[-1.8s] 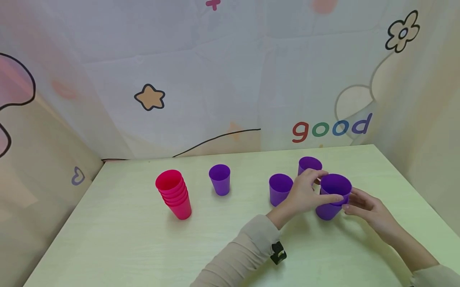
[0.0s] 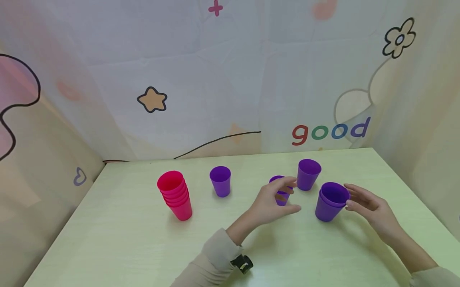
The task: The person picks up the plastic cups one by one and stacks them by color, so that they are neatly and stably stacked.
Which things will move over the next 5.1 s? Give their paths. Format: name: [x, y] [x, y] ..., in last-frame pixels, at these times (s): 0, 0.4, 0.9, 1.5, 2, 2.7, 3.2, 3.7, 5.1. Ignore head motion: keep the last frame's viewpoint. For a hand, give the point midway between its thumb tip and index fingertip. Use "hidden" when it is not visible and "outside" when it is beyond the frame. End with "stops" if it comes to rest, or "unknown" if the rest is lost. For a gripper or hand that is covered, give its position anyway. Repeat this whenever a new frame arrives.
purple plastic cup: [280, 191] [280, 191] [280, 191] [280, 191] [280, 191] [280, 191] [282, 189] [292, 187] [321, 171]
left hand: [297, 190] [284, 187] [272, 181] [276, 181] [278, 184] [281, 183] [283, 181] [292, 179] [317, 164]

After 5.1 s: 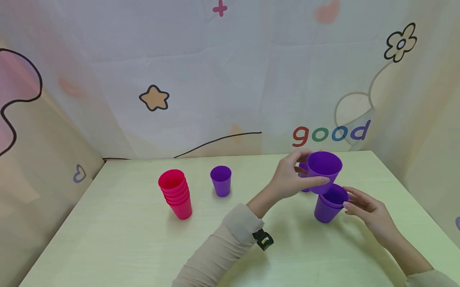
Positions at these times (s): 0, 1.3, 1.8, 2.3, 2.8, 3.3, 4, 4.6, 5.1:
purple plastic cup: [323, 172] [332, 182] [334, 187] [335, 191] stops
left hand: [318, 166] [326, 177] [329, 183] [329, 187] [316, 187] [295, 182] [262, 185] [243, 179] [229, 173]

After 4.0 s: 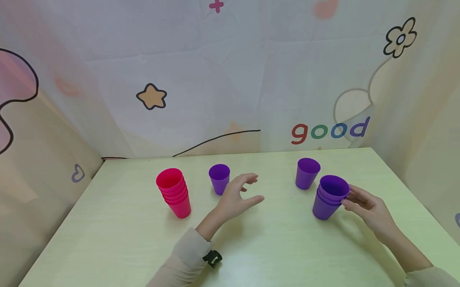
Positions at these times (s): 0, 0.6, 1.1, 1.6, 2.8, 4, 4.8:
purple plastic cup: [219, 179] [219, 179] [219, 179] [219, 179] [221, 178] [237, 173] [257, 169]
left hand: [261, 183] [242, 177] [228, 171] [219, 169] [223, 169] [240, 164] [258, 161]

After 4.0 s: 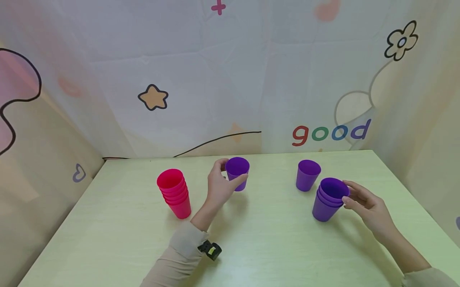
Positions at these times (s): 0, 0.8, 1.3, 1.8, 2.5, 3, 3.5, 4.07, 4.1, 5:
purple plastic cup: [238, 174] [257, 170] [272, 170] [289, 169] [310, 166] [324, 168] [329, 175] [331, 179] [331, 179] [336, 185]
left hand: [240, 165] [259, 162] [272, 161] [287, 160] [307, 157] [319, 161] [323, 167] [326, 172] [326, 172] [324, 175]

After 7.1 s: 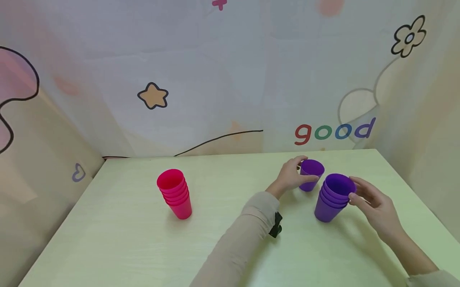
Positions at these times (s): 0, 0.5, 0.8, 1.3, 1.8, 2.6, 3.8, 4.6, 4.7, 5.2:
purple plastic cup: [310, 175] [309, 176] [308, 176] [307, 175] [308, 174] [314, 166] [341, 166] [340, 176] [341, 177] hidden
left hand: [309, 166] [308, 167] [308, 167] [306, 164] [307, 162] [311, 155] [333, 155] [333, 166] [333, 169] unknown

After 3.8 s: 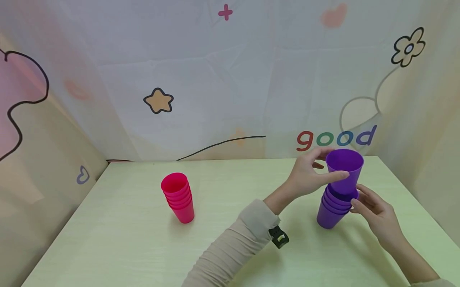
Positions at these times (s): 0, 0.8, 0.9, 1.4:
purple plastic cup: [344, 171] [343, 181] [343, 182] hidden
left hand: [336, 161] [335, 171] [336, 174] unknown

